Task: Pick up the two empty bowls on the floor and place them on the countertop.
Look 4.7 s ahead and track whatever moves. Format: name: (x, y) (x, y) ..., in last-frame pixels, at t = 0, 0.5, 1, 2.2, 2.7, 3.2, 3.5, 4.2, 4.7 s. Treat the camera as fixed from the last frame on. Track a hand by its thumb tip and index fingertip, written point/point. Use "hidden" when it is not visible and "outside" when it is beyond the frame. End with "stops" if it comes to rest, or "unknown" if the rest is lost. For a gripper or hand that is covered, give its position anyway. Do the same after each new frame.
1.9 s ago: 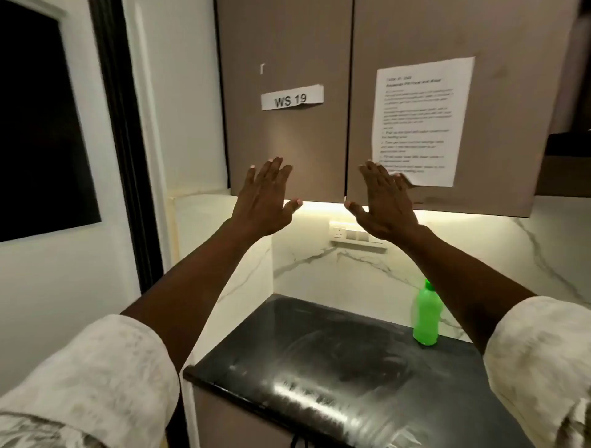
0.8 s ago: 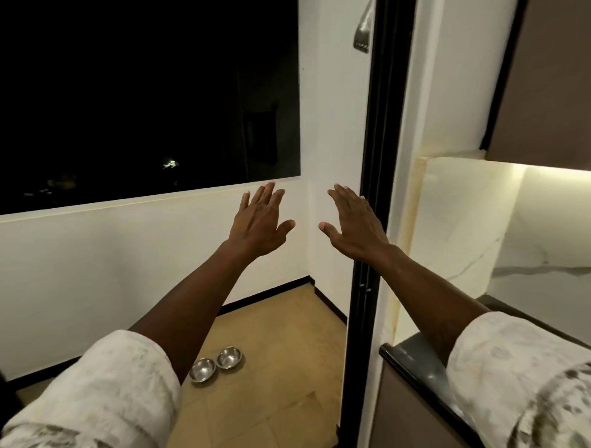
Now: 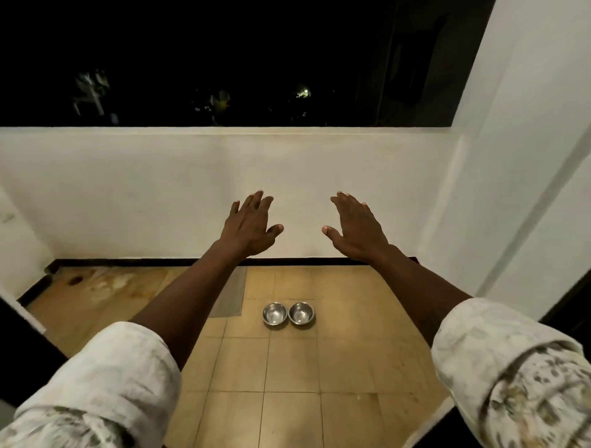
steel bowl: (274, 314) (274, 314) (274, 314) (276, 309) (273, 270) (273, 254) (280, 267) (322, 366) outside
steel bowl: (301, 313) (301, 313) (301, 313) (302, 306) (303, 267) (310, 256) (325, 276) (370, 437) outside
left hand: (279, 223)/(268, 197) (267, 225)/(259, 209) (279, 231)/(270, 223) (273, 316)/(268, 318) (268, 276)/(263, 277) (263, 264)/(259, 259) (267, 279)/(265, 270) (294, 367)/(308, 359) outside
right hand: (326, 226)/(335, 198) (303, 229)/(311, 213) (313, 233)/(320, 227) (310, 310)/(314, 311) (317, 274)/(317, 275) (329, 269)/(329, 270) (346, 291)/(345, 291) outside outside

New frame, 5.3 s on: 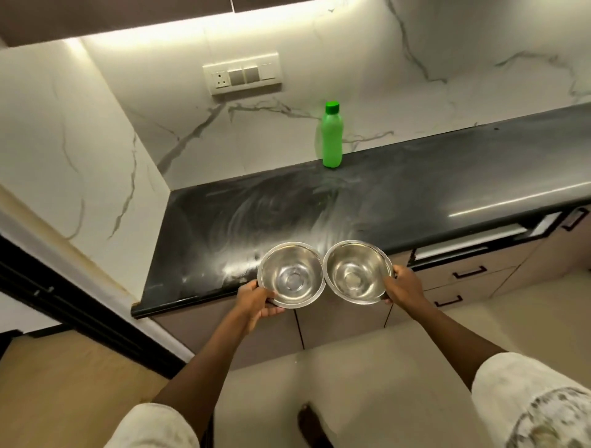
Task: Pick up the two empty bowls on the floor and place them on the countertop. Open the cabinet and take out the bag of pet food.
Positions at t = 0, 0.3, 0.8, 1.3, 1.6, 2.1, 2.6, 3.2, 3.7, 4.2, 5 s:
steel bowl: (292, 274) (289, 242) (281, 229) (282, 225) (281, 226) (281, 220) stops
steel bowl: (357, 272) (347, 235) (331, 214) (332, 213) (332, 213) (331, 207) stops
brown cabinet door with instruction sheet: (263, 5) (263, 5) (263, 5) (263, 5) (263, 5) (263, 5) (263, 5) outside outside outside outside
left hand: (272, 300)/(274, 288) (271, 258)/(272, 249) (267, 238)/(266, 234) (270, 233)/(268, 233) (269, 235)/(268, 235) (268, 201)/(247, 192) (268, 62)/(254, 14) outside outside outside (560, 9)/outside
right hand: (381, 276)/(383, 278) (371, 236)/(370, 240) (353, 213)/(350, 213) (352, 211)/(353, 210) (352, 209)/(355, 210) (328, 195)/(332, 179) (279, 86)/(275, 44) (277, 19)/outside (272, 13)/outside (337, 8)/outside (518, 36)/outside

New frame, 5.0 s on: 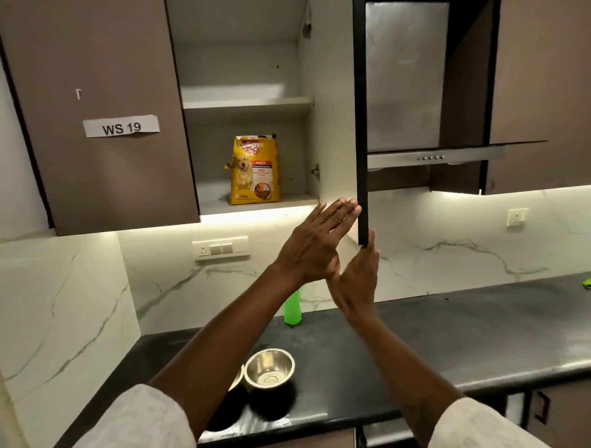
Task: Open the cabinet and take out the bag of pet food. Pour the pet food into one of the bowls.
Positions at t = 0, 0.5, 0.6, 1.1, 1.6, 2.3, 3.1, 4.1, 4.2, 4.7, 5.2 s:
steel bowl: (270, 368) (270, 368) (270, 368) (270, 368) (270, 368) (270, 368) (270, 368) (275, 361) (276, 347) (271, 337) (274, 339)
brown cabinet door with instruction sheet: (358, 115) (291, 215) stops
yellow pet food bag: (255, 170) (255, 170) (255, 170) (255, 170) (254, 168) (250, 167) (240, 273) (311, 308) (309, 307) (299, 310) (296, 311)
left hand: (333, 250)/(351, 209) (286, 255)/(294, 218) (275, 252)/(282, 217) (238, 225)/(232, 198) (248, 194)/(227, 182) (247, 198)/(242, 189) (233, 301)/(233, 290) (258, 348)/(260, 347) (256, 342)/(259, 341) (255, 339)/(256, 332) (257, 342)/(259, 334)
right hand: (331, 257)/(367, 232) (300, 249)/(328, 224) (287, 244)/(313, 219) (251, 217)/(276, 194) (253, 185)/(270, 174) (255, 195)/(259, 185) (244, 301)/(247, 284) (319, 328)/(320, 316) (319, 327)/(320, 313) (316, 320)/(310, 307) (314, 314)/(308, 304)

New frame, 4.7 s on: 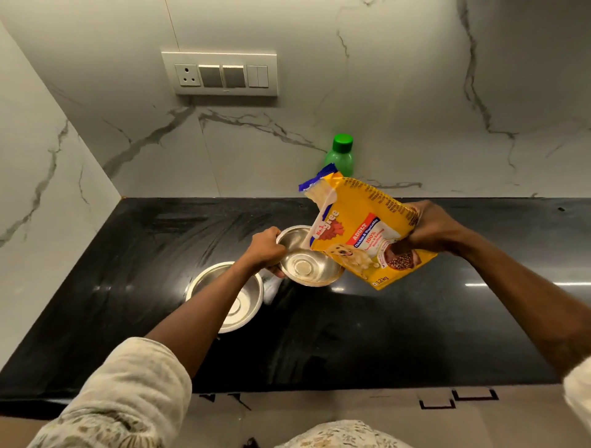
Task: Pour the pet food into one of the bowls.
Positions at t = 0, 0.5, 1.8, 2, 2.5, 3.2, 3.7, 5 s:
steel bowl: (308, 256) (313, 259) (320, 261) (321, 261) (322, 263) (319, 278) (316, 283) (316, 283)
yellow pet food bag: (367, 231) (360, 233) (354, 227) (354, 226) (357, 230) (383, 230) (386, 225) (268, 205)
left hand: (282, 255)/(284, 241) (285, 258)/(287, 244) (291, 259)/(291, 249) (293, 259)/(291, 249) (290, 262)/(290, 252) (287, 279)/(290, 268) (316, 289)/(318, 246) (245, 215)/(243, 213)
right hand: (395, 253)/(386, 225) (395, 244)/(384, 221) (390, 230)/(373, 199) (391, 228)/(374, 197) (393, 229)/(376, 206) (419, 245)/(401, 220) (409, 248)/(396, 219) (290, 189)/(294, 190)

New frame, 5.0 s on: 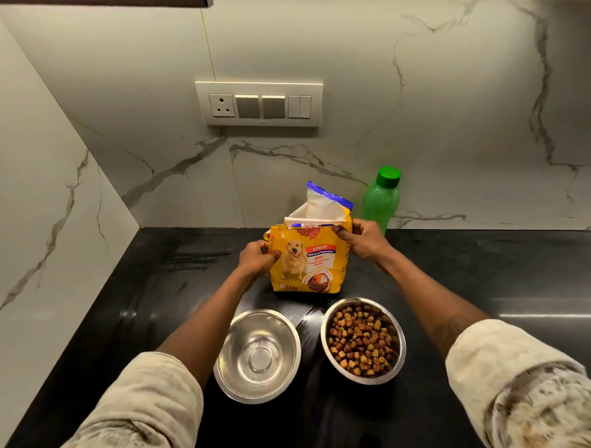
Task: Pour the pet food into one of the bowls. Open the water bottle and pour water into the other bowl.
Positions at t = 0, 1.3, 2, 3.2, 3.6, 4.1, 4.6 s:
green plastic water bottle: (380, 205) (390, 215) (410, 244) (311, 300) (308, 306) (316, 316) (329, 321)
green bottle cap: (389, 176) (392, 179) (422, 202) (257, 271) (250, 287) (229, 296) (211, 342)
left hand: (279, 256)/(276, 253) (391, 219)/(381, 184) (432, 219)/(428, 189) (285, 239)/(250, 260) (269, 283)/(252, 279) (241, 272)/(229, 295) (230, 326)/(216, 332)
right hand: (333, 230)/(336, 229) (369, 223)/(398, 204) (388, 251)/(419, 213) (291, 325)/(288, 248) (293, 333)/(285, 259) (305, 347)/(296, 272) (320, 356)/(293, 286)

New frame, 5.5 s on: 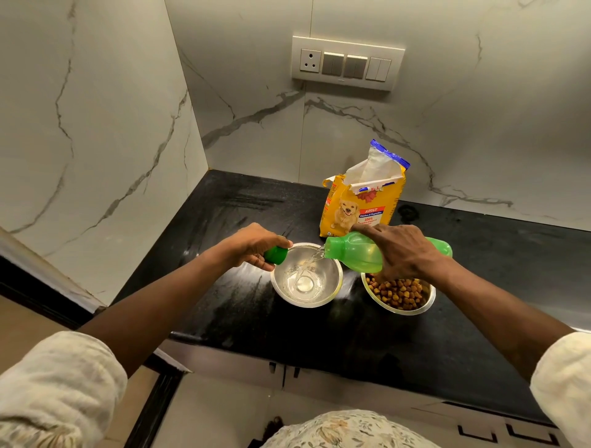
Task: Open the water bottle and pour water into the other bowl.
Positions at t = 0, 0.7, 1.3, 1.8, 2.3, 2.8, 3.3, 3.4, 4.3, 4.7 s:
green plastic water bottle: (385, 252) (391, 249) (394, 247) (395, 247) (396, 247) (399, 250) (404, 249) (404, 248) (406, 240) (409, 237)
green bottle cap: (275, 254) (278, 253) (279, 253) (282, 252) (282, 253) (283, 256) (287, 256) (288, 256) (293, 251) (294, 252)
left hand: (291, 245)/(280, 248) (294, 244)/(282, 247) (295, 244)/(283, 246) (297, 243)/(288, 245) (297, 243)/(287, 246) (298, 247)/(287, 250) (303, 248)/(290, 251) (304, 247)/(292, 250) (308, 240)/(293, 245) (309, 240)/(294, 245)
right hand: (372, 282)/(355, 222) (379, 278)/(360, 220) (381, 278)/(362, 218) (382, 277)/(364, 217) (382, 277)/(364, 217) (385, 280)/(366, 219) (388, 279)/(371, 217) (389, 279)/(371, 216) (393, 270)/(371, 210) (393, 267)/(372, 207)

